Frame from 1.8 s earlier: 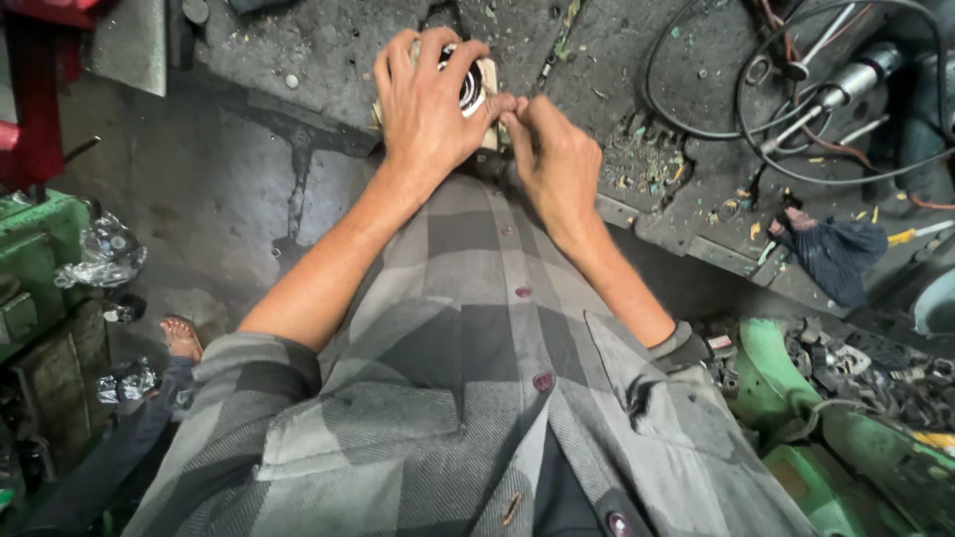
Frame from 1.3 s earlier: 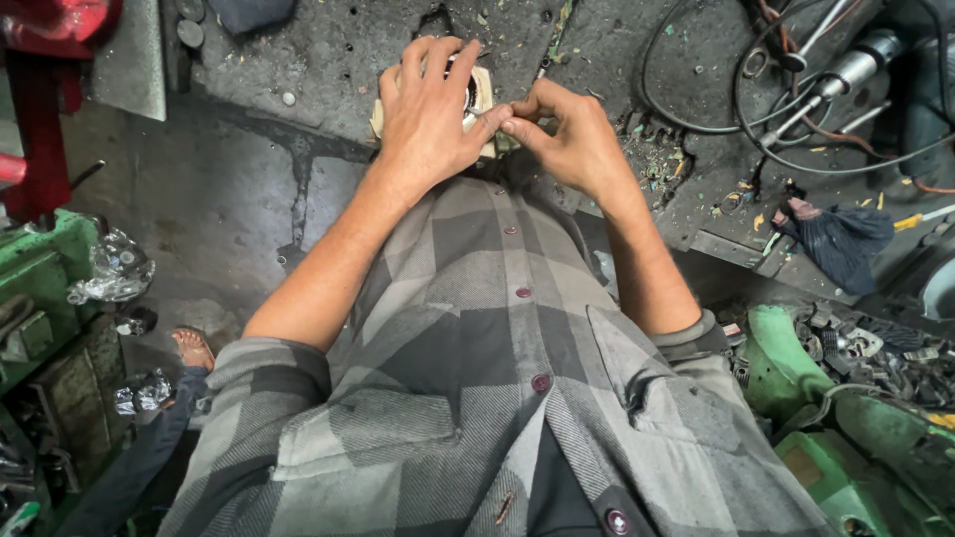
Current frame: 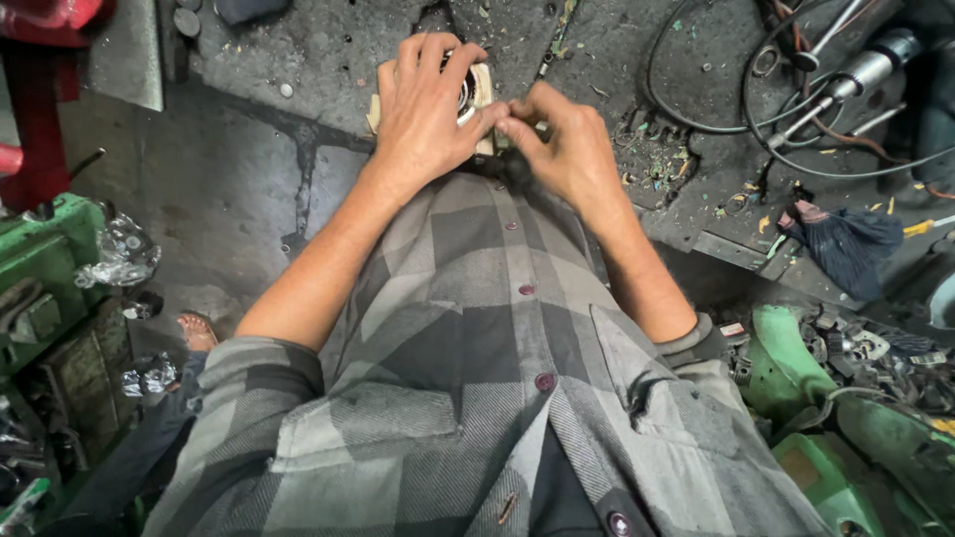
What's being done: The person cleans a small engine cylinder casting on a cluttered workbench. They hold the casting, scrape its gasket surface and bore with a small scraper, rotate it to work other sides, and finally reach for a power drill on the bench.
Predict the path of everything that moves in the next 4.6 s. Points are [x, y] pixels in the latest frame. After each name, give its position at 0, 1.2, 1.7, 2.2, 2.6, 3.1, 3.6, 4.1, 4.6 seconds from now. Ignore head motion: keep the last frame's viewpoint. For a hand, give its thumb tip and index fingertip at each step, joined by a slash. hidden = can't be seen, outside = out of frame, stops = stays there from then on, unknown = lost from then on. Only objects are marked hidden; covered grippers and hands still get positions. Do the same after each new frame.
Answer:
tan engine cylinder casting with bent pipe: [472, 95] [471, 96] [455, 104] [445, 103] [454, 64] [455, 78] [437, 48] [447, 71] [463, 67]
left hand: [500, 115]/[479, 55] [501, 93]/[472, 54] [457, 75]/[426, 17] [425, 152]/[393, 73] [416, 96]/[407, 0] [451, 40]/outside [432, 43]/outside [445, 50]/outside [469, 62]/outside
right hand: [500, 124]/[519, 114] [498, 106]/[523, 98] [592, 54]/[627, 0] [523, 149]/[526, 113] [517, 131]/[525, 96] [472, 132]/[469, 109] [446, 100]/[444, 70] [773, 26]/[789, 5] [895, 103]/[907, 85]

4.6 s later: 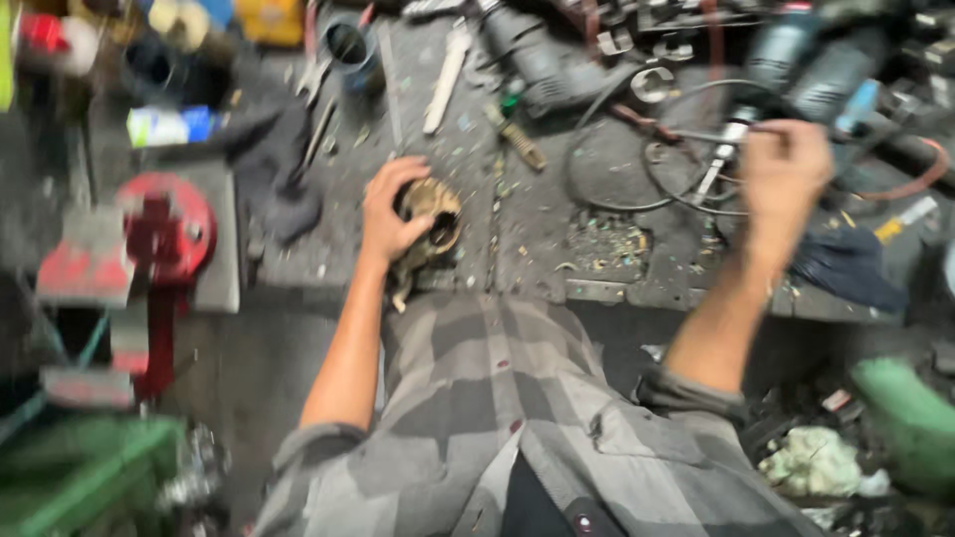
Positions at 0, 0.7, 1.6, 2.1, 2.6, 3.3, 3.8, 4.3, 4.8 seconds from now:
tan engine cylinder casting with bent pipe: [428, 221] [411, 204] [419, 195] stops
metal engine valve used as scraper: [713, 137] [497, 192] [471, 175] [511, 144] [465, 183] [475, 170] [463, 191] [518, 168] [466, 181]
left hand: [434, 218]/[422, 174] [392, 195]/[379, 149] [400, 185]/[391, 140] stops
right hand: [765, 147]/[764, 134] [504, 203]/[494, 214] [469, 175]/[472, 173] [508, 166]/[508, 168] [475, 192]/[487, 193] [484, 185]/[481, 185] [472, 205]/[472, 200] [515, 184]/[506, 194] [479, 198]/[483, 200]

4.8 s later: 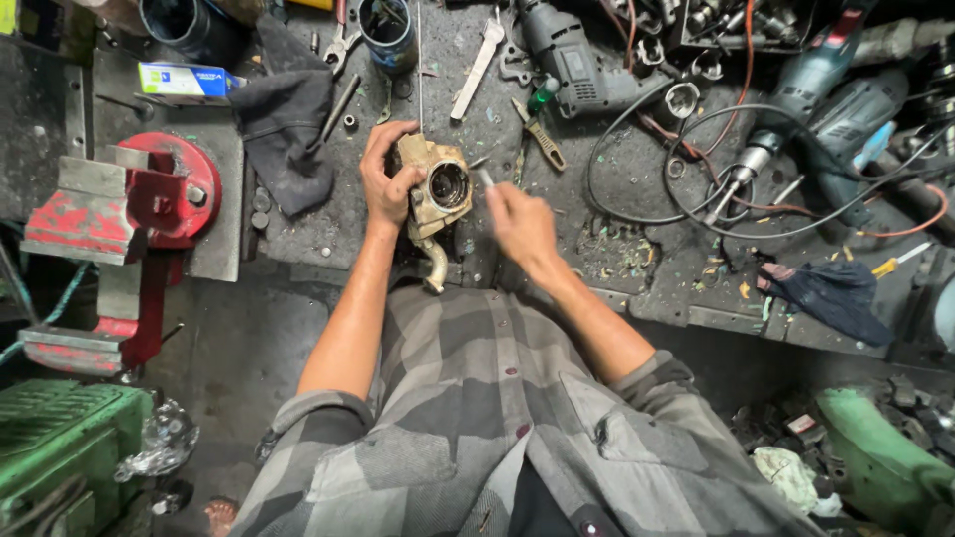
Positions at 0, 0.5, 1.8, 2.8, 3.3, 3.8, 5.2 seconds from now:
metal engine valve used as scraper: [483, 175] [508, 167] hidden [471, 213] [558, 189] [482, 220] [510, 196]
right hand: [495, 193]/[498, 196] [512, 189]/[498, 186] [492, 208]/[496, 205] [488, 227]/[489, 236] [540, 213]/[525, 217] [498, 233]/[499, 241] [519, 196]/[512, 195]

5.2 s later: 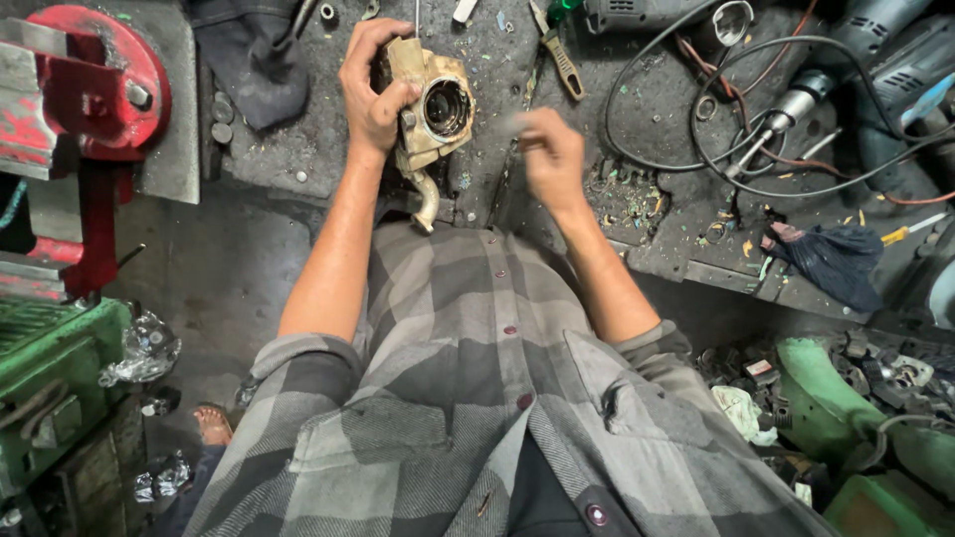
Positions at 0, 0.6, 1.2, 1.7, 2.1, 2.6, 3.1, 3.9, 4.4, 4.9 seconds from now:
metal engine valve used as scraper: [516, 125] [533, 114] [522, 117] [486, 131] [525, 110] [479, 138] [538, 122] [468, 168] [496, 154] [487, 152]
right hand: [527, 126]/[519, 125] [529, 127]/[516, 115] [528, 132]/[518, 123] [520, 141]/[508, 128] [533, 134]/[522, 121] [503, 143]/[497, 137] [522, 128]/[522, 130] [491, 171]/[487, 162] [495, 164]/[491, 153] [508, 165]/[507, 170]

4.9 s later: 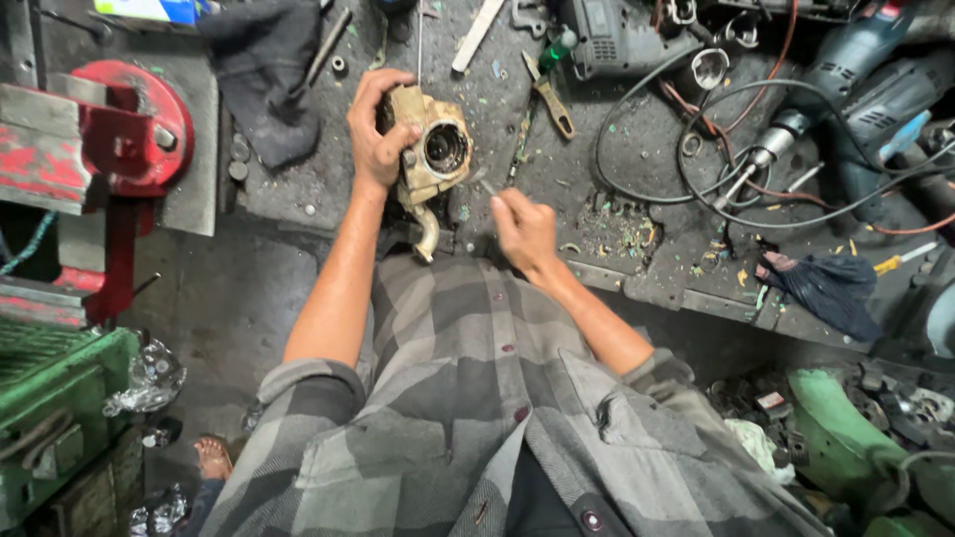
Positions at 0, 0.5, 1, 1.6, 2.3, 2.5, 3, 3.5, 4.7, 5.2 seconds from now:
metal engine valve used as scraper: [486, 186] [557, 175] [489, 186] [528, 168] [584, 133] [521, 133] [490, 170] [532, 154] [594, 189] [474, 198]
right hand: [506, 198]/[506, 203] [527, 191]/[520, 195] [507, 198]/[508, 209] [519, 191]/[513, 192] [556, 155]/[543, 159] [521, 163]/[517, 168] [511, 187]/[511, 194] [526, 184]/[522, 194] [532, 197]/[530, 207] [484, 214]/[492, 222]

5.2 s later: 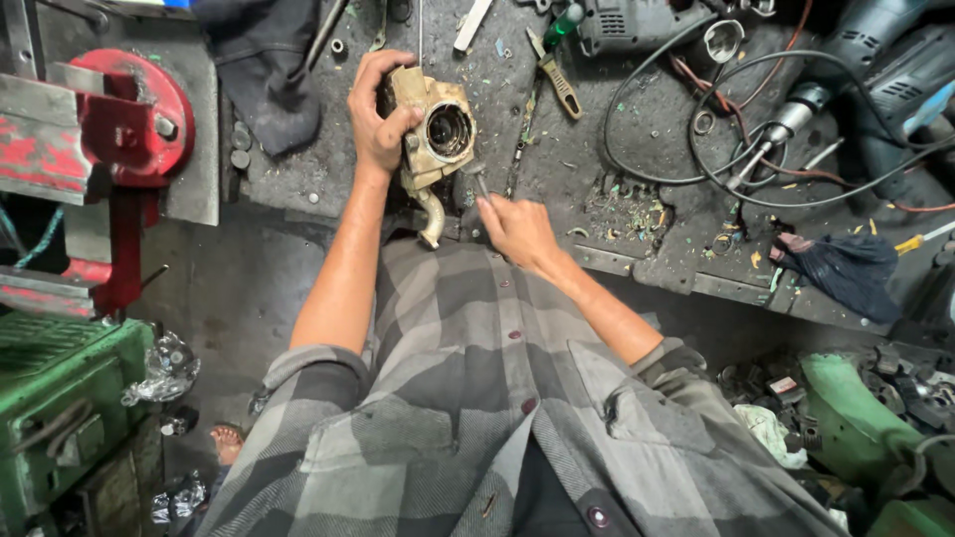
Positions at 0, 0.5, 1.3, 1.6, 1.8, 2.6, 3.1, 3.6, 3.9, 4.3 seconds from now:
metal engine valve used as scraper: [480, 182] [507, 160] hidden hidden hidden hidden hidden hidden hidden hidden
small knife with tan handle: [558, 79] [558, 79] [532, 102] [515, 164] hidden hidden hidden hidden hidden hidden
right hand: [491, 199]/[499, 206] [490, 174]/[506, 191] [528, 127]/[532, 86] [515, 169]/[500, 155] [483, 171]/[479, 147] [456, 175]/[467, 181] [516, 135]/[524, 145] [474, 163]/[478, 155] [470, 172]/[477, 164] [480, 152]/[486, 144]

